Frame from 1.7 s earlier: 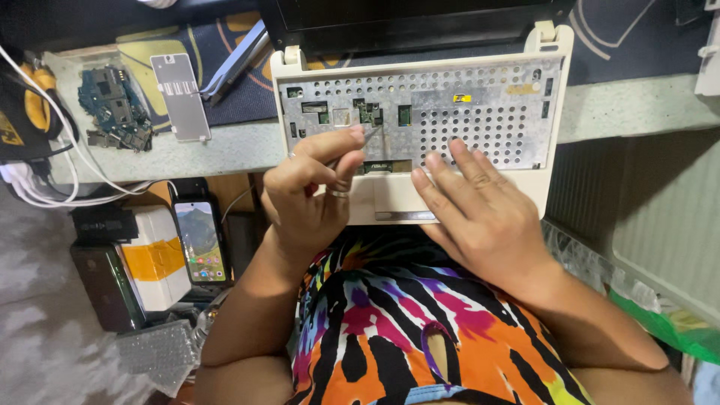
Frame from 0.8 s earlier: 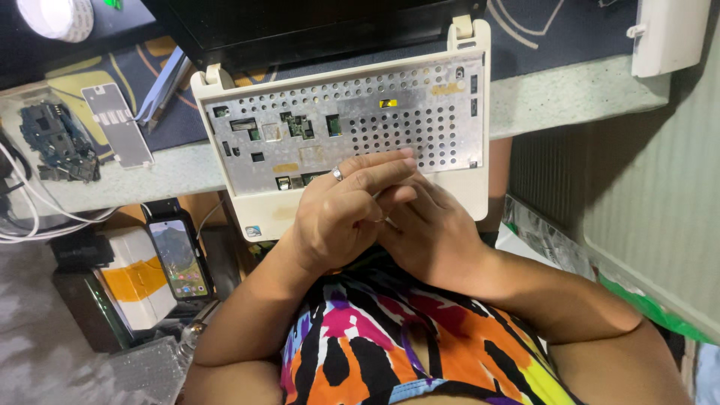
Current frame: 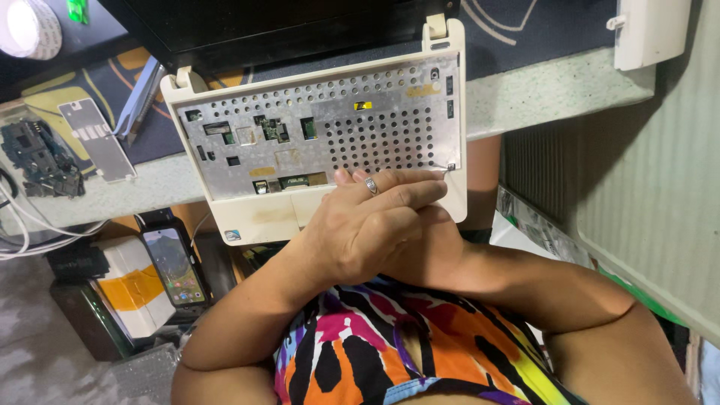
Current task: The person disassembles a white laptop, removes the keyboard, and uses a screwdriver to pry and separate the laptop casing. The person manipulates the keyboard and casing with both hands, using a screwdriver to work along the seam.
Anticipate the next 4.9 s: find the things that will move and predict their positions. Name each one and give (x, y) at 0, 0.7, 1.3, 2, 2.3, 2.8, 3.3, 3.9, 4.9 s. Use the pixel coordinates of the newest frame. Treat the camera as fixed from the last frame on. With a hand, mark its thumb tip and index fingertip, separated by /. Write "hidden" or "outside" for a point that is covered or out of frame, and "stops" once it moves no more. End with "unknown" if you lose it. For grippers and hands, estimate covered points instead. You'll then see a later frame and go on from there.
small red-capped screwdriver: (439, 178) (481, 229) (372, 225) (424, 208) (447, 200) (476, 208) (470, 198) hidden hidden
left hand: (422, 220)/(408, 216) (485, 240)/(500, 232) (385, 197)/(374, 191) (440, 219)/(455, 200) (462, 217)/(469, 202) (490, 211)/(488, 206) (479, 214)/(489, 199) (473, 204)/(479, 189) (470, 208)/(468, 190)
right hand: (359, 217)/(346, 172) (407, 187)/(364, 170) (369, 237)/(363, 216) (365, 215)/(362, 171) (362, 223)/(361, 176) (417, 161)/(372, 142) (374, 200)/(347, 172) (365, 222)/(354, 178) (363, 220)/(349, 176)

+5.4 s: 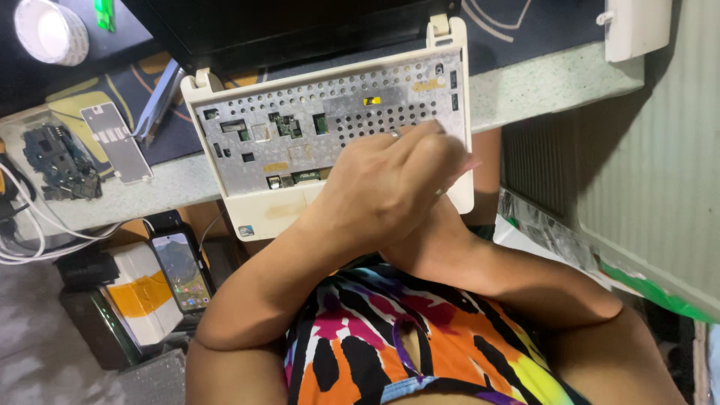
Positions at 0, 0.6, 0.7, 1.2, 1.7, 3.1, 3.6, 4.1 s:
white ASUS laptop: (330, 126) (330, 126) (330, 126) (330, 126) (330, 126) (330, 126) (330, 126) (341, 136)
small red-capped screwdriver: hidden (228, 161) (199, 160) (194, 165) (228, 177) (209, 162) hidden hidden
left hand: (463, 171)/(441, 165) (258, 163)/(214, 168) (233, 163)/(191, 170) (221, 179)/(207, 159) (247, 182)/(227, 140) (245, 163)/(221, 128) unknown
right hand: (374, 214)/(371, 193) (361, 230)/(342, 211) (360, 231)/(341, 212) (338, 243)/(321, 183) (335, 242)/(317, 184) (363, 226)/(328, 206) (356, 234)/(321, 212) (358, 221)/(327, 211)

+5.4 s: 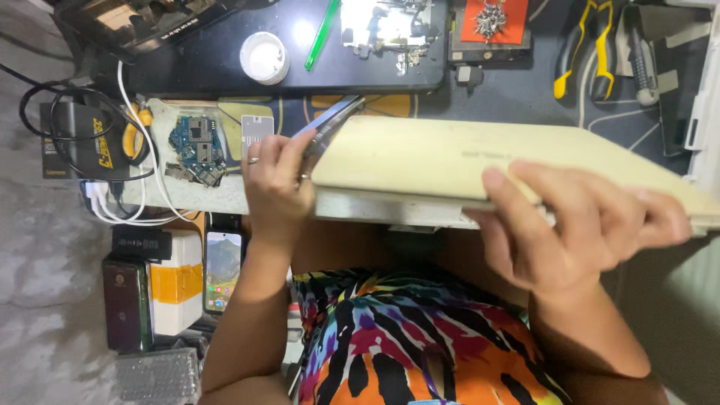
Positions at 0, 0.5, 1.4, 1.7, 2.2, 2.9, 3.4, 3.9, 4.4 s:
white ASUS laptop: (495, 163) (491, 187) (491, 114) (498, 115) (499, 111) (508, 124) (510, 140) (509, 152) (510, 152)
small red-capped screwdriver: (318, 146) (338, 144) (335, 162) stops
metal pry knife with brass end: hidden (344, 117) (312, 134) (285, 133) (265, 191) (240, 177) (241, 190) (241, 203) (233, 176)
left hand: (308, 158)/(309, 128) (322, 142)/(322, 131) (301, 153)/(305, 130) (278, 151)/(273, 135) (319, 185)/(292, 167) (305, 168)/(277, 150) (302, 183)/(278, 171) (305, 190)/(285, 182) (293, 171)/(279, 158)
right hand: (480, 206)/(491, 172) (483, 243)/(479, 220) (519, 139)/(544, 76) (522, 138)/(542, 68) (508, 144)/(528, 97) (499, 150)/(532, 127) (491, 165)/(527, 149) (488, 181)/(520, 171) (490, 179)/(523, 170)

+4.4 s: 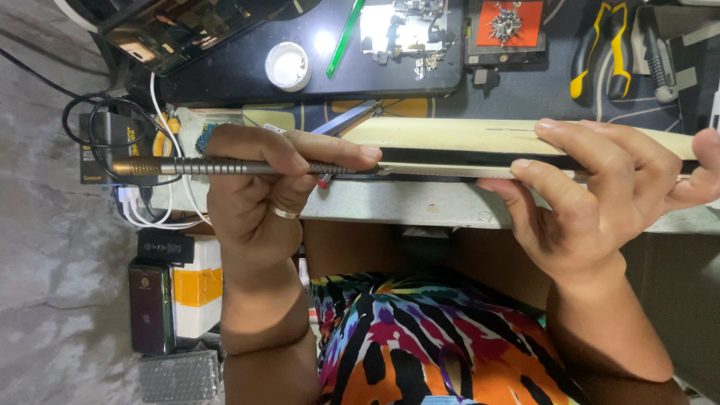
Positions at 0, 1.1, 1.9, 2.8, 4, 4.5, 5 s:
white ASUS laptop: (512, 152) (518, 161) (511, 168) (508, 173) (537, 156) (546, 151) (543, 151)
metal pry knife with brass end: (248, 168) (241, 183) (217, 202) (230, 186) (371, 241) (374, 219) (380, 220)
left hand: (300, 164)/(288, 153) (298, 185)/(282, 174) (299, 199)/(256, 182) (302, 187)/(265, 169) (440, 218)/(412, 229) (444, 201)/(416, 199) (449, 205)/(426, 201)
right hand: (491, 177)/(521, 167) (488, 190)/(526, 182) (493, 196)/(522, 194) (510, 231)/(518, 236) (494, 196)/(509, 179) (503, 184)/(518, 168) (500, 184)/(515, 167)

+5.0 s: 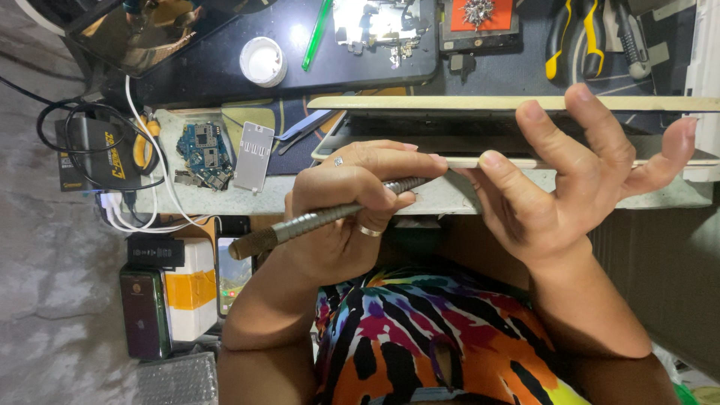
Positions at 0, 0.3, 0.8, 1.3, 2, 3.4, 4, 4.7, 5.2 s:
white ASUS laptop: (506, 135) (507, 136) (506, 135) (513, 120) (518, 114) (529, 123) (529, 123) (533, 125) (539, 124)
metal pry knife with brass end: (335, 211) (322, 209) (319, 175) (330, 140) (330, 144) (419, 262) (367, 151) (418, 46) (345, 154)
left hand: (403, 193)/(379, 191) (400, 187)/(369, 192) (400, 171)/(370, 163) (412, 144)/(380, 133) (419, 142)/(389, 138) (462, 192)/(437, 239) (465, 161)/(433, 155) (480, 135)/(460, 37) (459, 153)/(425, 161)
right hand: (470, 171)/(478, 153) (467, 173)/(478, 151) (470, 172)/(478, 150) (478, 164)/(495, 135) (477, 162)/(491, 133) (486, 164)/(508, 147) (485, 165)/(509, 147) (489, 157)/(516, 151) (532, 158)/(601, 130)

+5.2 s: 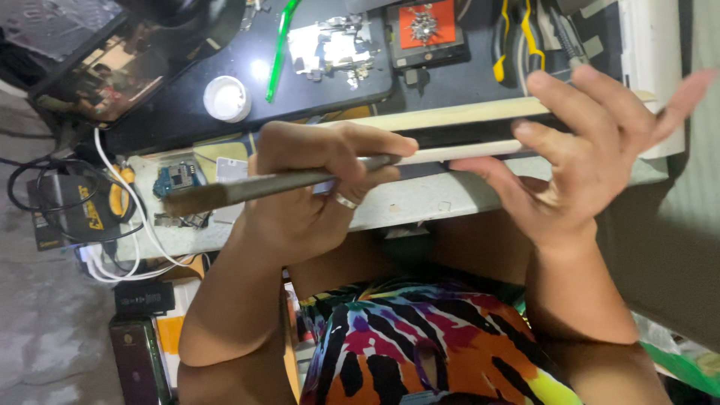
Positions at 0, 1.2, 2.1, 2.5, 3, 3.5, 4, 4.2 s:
white ASUS laptop: (467, 133) (390, 152) (398, 152) (384, 151) (368, 151) (354, 146) (456, 138) (474, 132)
metal pry knife with brass end: (281, 182) (476, 180) (530, 112) (511, 109) (477, 102) (442, 129) (363, 151) (399, 103)
left hand: (386, 168)/(354, 180) (554, 168)/(541, 147) (588, 150)/(591, 126) (575, 135)/(566, 112) (535, 146)/(520, 113) (518, 141)/(509, 123) (450, 152)/(432, 134) (453, 139)/(432, 116)
right hand: (469, 163)/(517, 132) (495, 174)/(552, 110) (533, 165)/(610, 147) (515, 163)/(573, 155) (499, 173)/(561, 158) (498, 162)/(552, 148) (492, 165)/(550, 145) (475, 178)/(545, 142)

